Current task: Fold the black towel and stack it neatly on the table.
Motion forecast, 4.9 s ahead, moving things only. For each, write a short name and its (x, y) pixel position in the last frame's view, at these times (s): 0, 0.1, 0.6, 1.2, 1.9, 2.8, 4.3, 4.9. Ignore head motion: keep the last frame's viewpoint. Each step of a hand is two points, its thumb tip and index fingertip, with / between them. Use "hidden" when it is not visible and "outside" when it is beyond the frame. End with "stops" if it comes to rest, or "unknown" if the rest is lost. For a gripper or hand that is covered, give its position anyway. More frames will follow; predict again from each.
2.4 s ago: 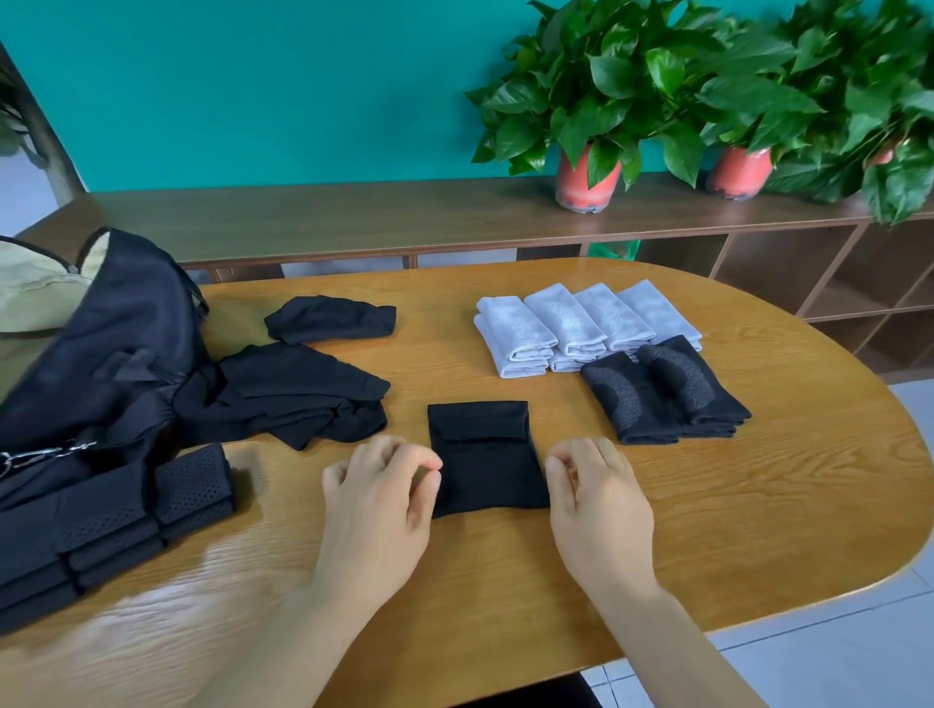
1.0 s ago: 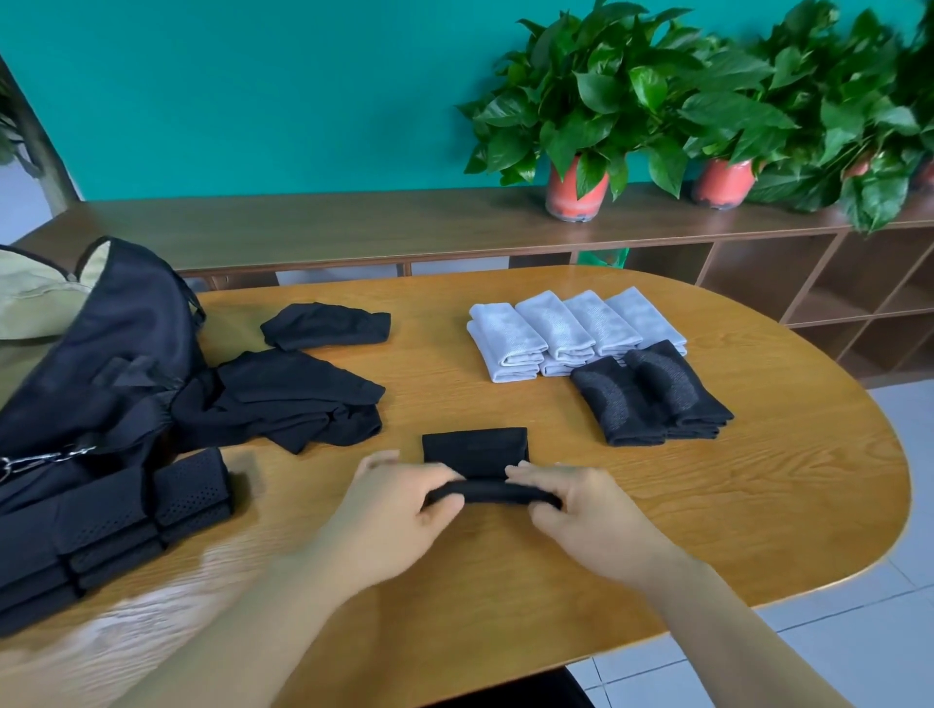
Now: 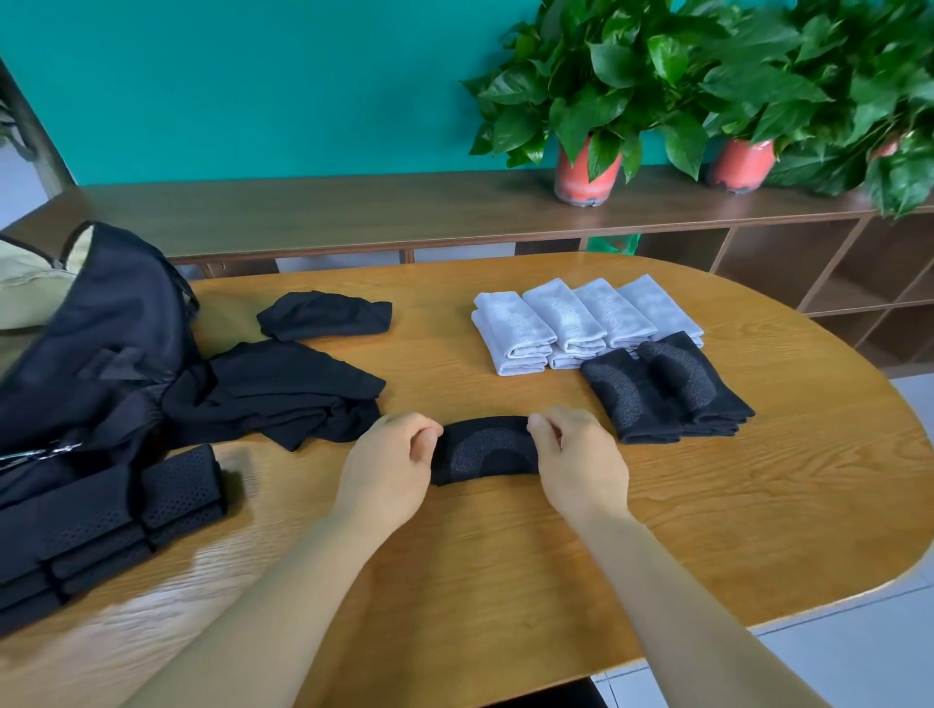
black cloth with gray ring pattern: (486, 448) (488, 446) (483, 446) (501, 479) (498, 483) (643, 377) (645, 382) (637, 380)
left hand: (424, 422)/(442, 427) (430, 424)/(441, 421) (484, 473)/(462, 413) (489, 488)/(481, 437) (455, 447)/(449, 474) (641, 312)/(640, 307) (667, 382)/(645, 332) (358, 437)/(351, 380)
right hand: (540, 412)/(534, 432) (549, 413)/(538, 433) (495, 460)/(494, 412) (524, 492)/(523, 455) (551, 457)/(546, 455) (714, 387)/(707, 387) (693, 366)/(678, 341) (395, 402)/(387, 374)

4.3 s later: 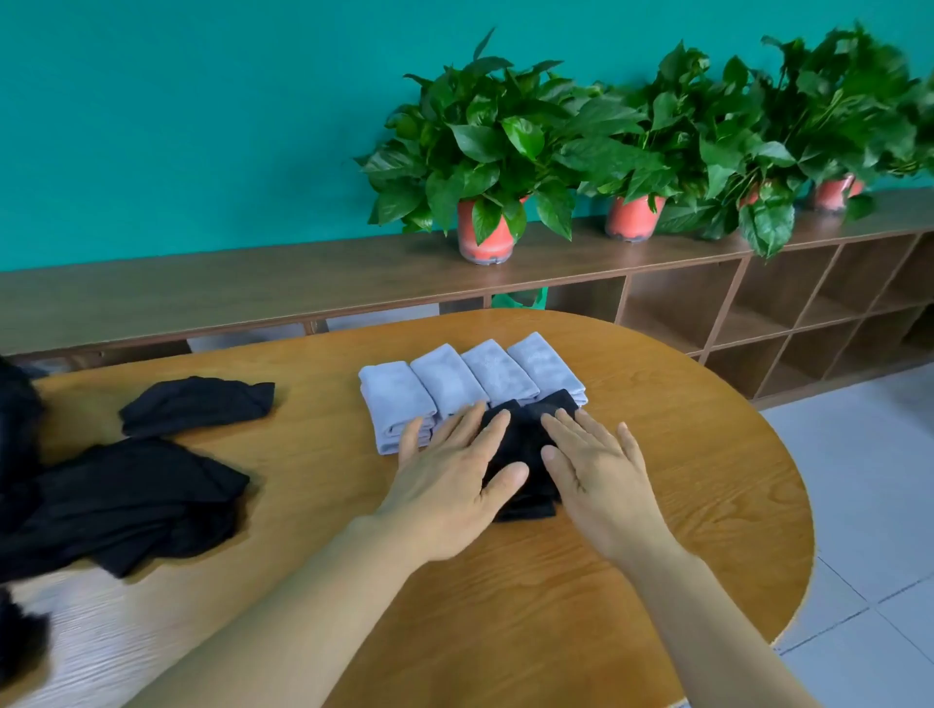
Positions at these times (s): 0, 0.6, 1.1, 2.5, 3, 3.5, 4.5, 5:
black cloth with gray ring pattern: (197, 404) (197, 404) (197, 404) (277, 436) (316, 612) (324, 626) (295, 640) (279, 649)
left hand: (520, 458)/(506, 403) (142, 577)/(181, 490) (145, 508)/(147, 455) (164, 451)/(96, 357) (251, 640)/(239, 574) (288, 559)/(276, 499) (230, 617)/(239, 521) outside/(248, 590)
right hand: (548, 437)/(543, 407) (232, 511)/(233, 475) (213, 422)/(218, 405) (308, 403)/(291, 350) (360, 596)/(345, 570) (288, 542)/(297, 483) (283, 575)/(326, 491) (288, 680)/(328, 569)

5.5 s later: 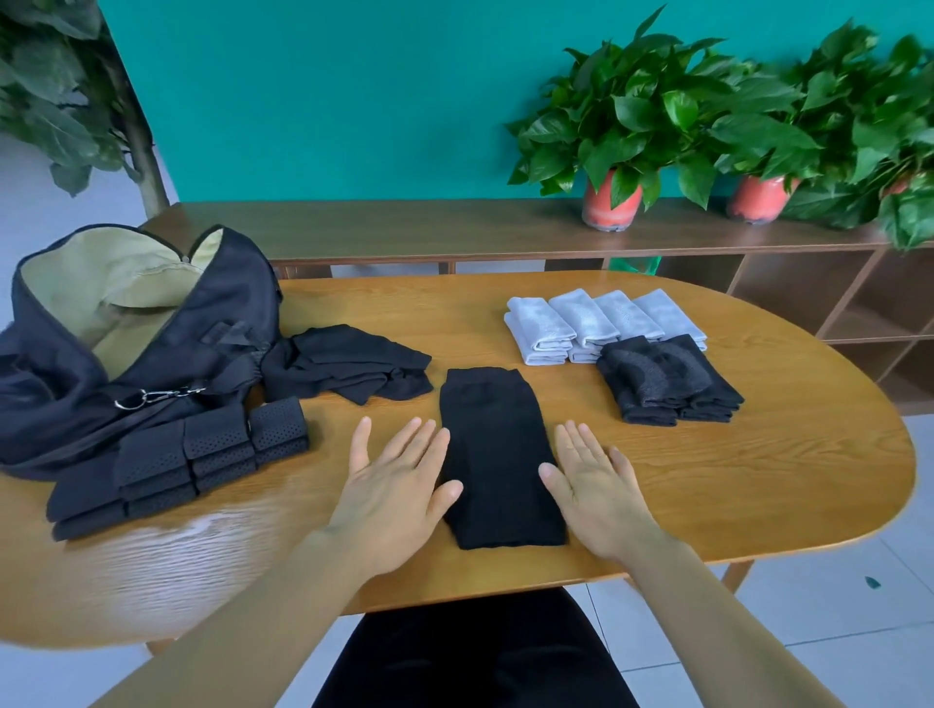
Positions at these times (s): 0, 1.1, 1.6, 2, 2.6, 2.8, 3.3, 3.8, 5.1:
black cloth with gray ring pattern: (496, 457) (493, 431) (490, 431) (488, 431) (489, 428) (491, 430) (512, 440) (516, 449) (509, 435)
left hand: (455, 476)/(446, 416) (482, 455)/(464, 467) (476, 442)/(449, 453) (452, 460)/(445, 447) (488, 494)/(482, 437) (474, 503)/(460, 484) (477, 450)/(477, 428) (469, 446)/(486, 423) (480, 465)/(490, 439)
right hand: (546, 458)/(558, 416) (533, 470)/(545, 487) (528, 446)/(541, 454) (540, 455)/(549, 457) (513, 493)/(514, 434) (526, 485)/(524, 431) (520, 503)/(533, 500) (504, 517)/(520, 509) (546, 439)/(546, 410)

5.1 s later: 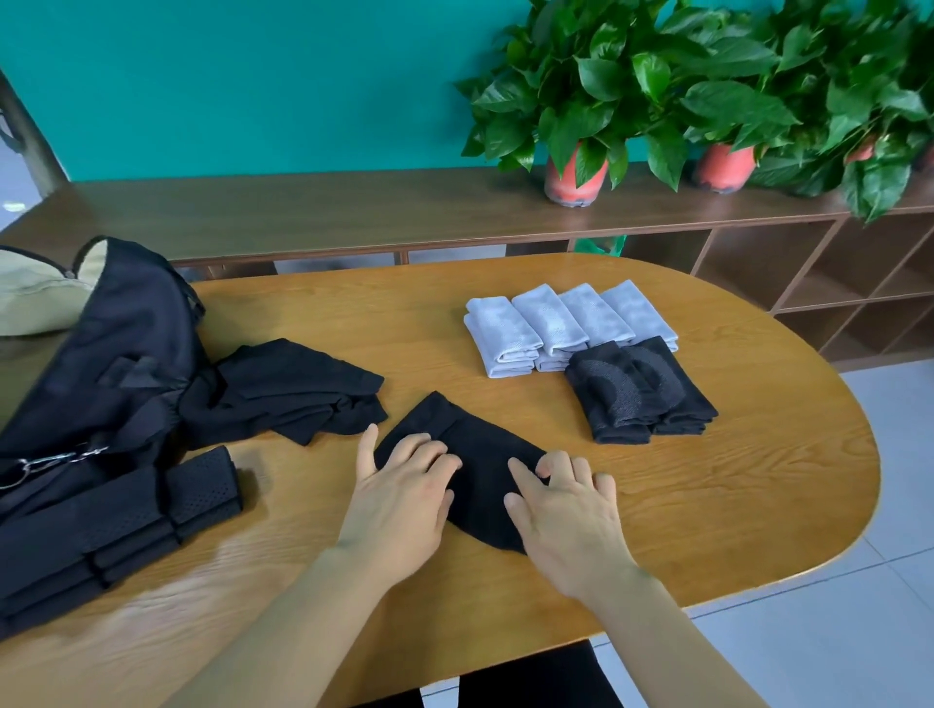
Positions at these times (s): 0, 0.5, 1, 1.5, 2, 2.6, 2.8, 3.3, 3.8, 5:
black cloth with gray ring pattern: (473, 470) (459, 465) (478, 477) (477, 476) (476, 475) (475, 473) (476, 469) (474, 460) (473, 459) (481, 500)
left hand: (442, 505)/(452, 475) (459, 514)/(443, 492) (448, 493)/(441, 478) (451, 560)/(470, 529) (441, 511)/(462, 500) (453, 522)/(462, 509) (441, 487)/(441, 507) (442, 452)/(425, 475) (432, 465)/(420, 474) (436, 541)/(445, 555)
right hand: (513, 481)/(512, 440) (518, 469)/(509, 475) (530, 521)/(521, 505) (517, 564)/(504, 515) (501, 565)/(499, 507) (519, 526)/(504, 514) (527, 501)/(531, 521) (520, 453)/(524, 466) (520, 465)/(537, 481) (519, 563)/(519, 513)

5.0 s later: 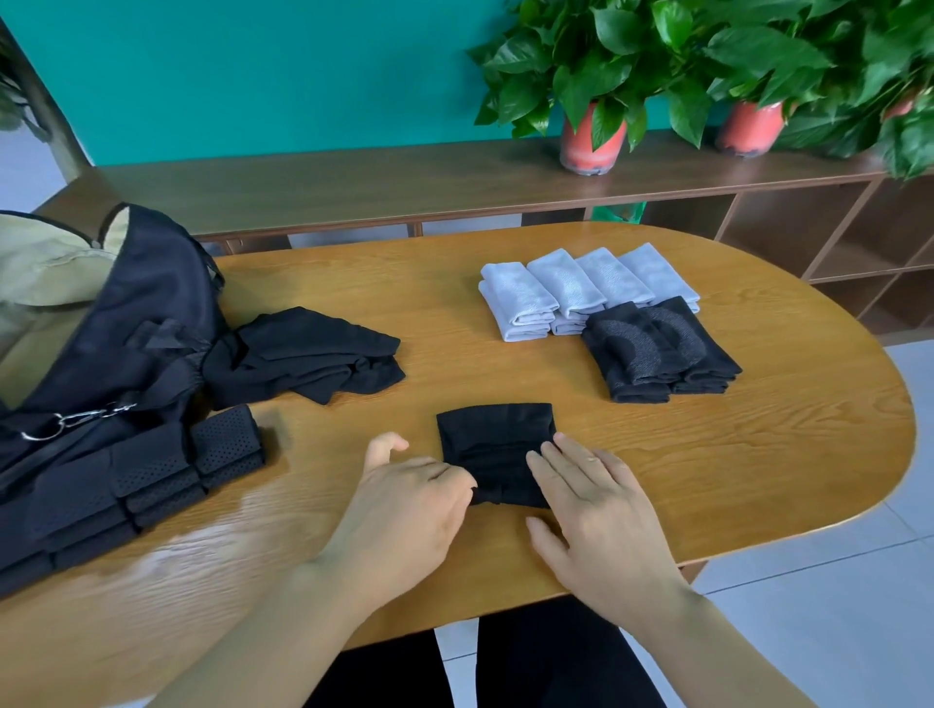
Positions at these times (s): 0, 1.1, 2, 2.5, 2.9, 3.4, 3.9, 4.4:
black cloth with gray ring pattern: (498, 454) (502, 429) (498, 422) (500, 432) (508, 441) (519, 438) (558, 388) (578, 371)
left hand: (453, 493)/(463, 506) (463, 399)/(462, 410) (498, 427)/(484, 382) (487, 459)/(468, 398) (451, 443)/(482, 390) (504, 466)/(506, 406) (544, 387)/(557, 362) (568, 374)/(580, 354)
right hand: (537, 513)/(536, 468) (545, 405)/(579, 425) (512, 455)/(500, 407) (506, 466)/(499, 401) (520, 491)/(518, 417) (559, 496)/(552, 461) (590, 439)/(585, 423) (603, 418)/(610, 406)

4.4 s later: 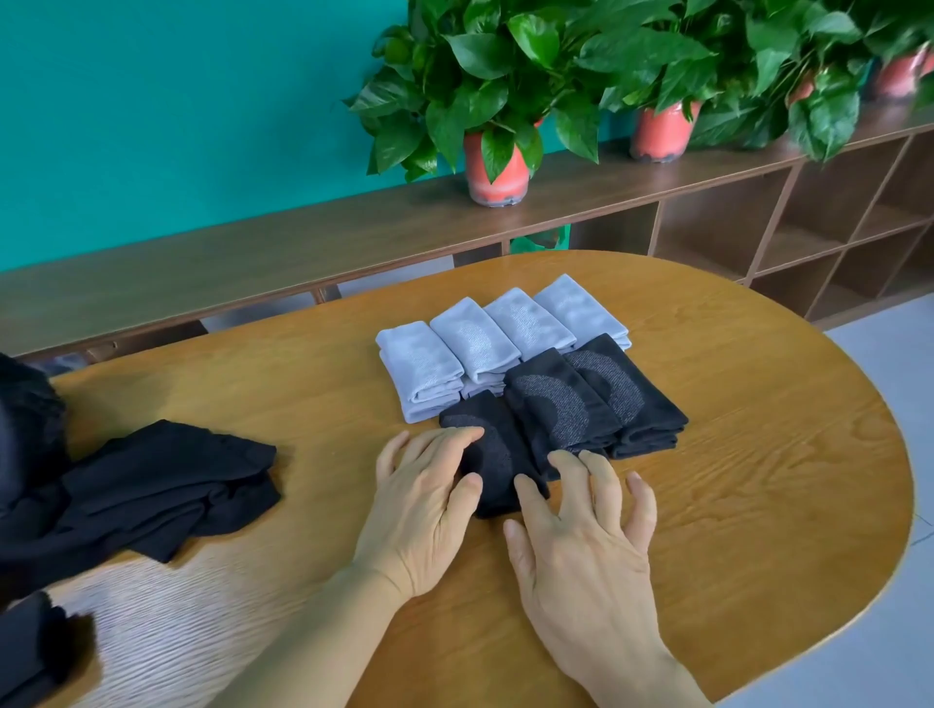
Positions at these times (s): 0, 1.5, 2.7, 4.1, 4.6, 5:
black cloth sleeve: (168, 467) (144, 466) (166, 621) (330, 604) (314, 611) (300, 629)
left hand: (467, 469)/(488, 434) (69, 471)/(83, 436) outside/(56, 519) (311, 589)/(290, 491) (235, 622)/(216, 546) outside/(276, 595)
right hand: (521, 521)/(535, 493) (165, 423)/(188, 414) (190, 421)/(288, 462) (322, 546)/(358, 456) (349, 525)/(386, 473) outside/(336, 580)

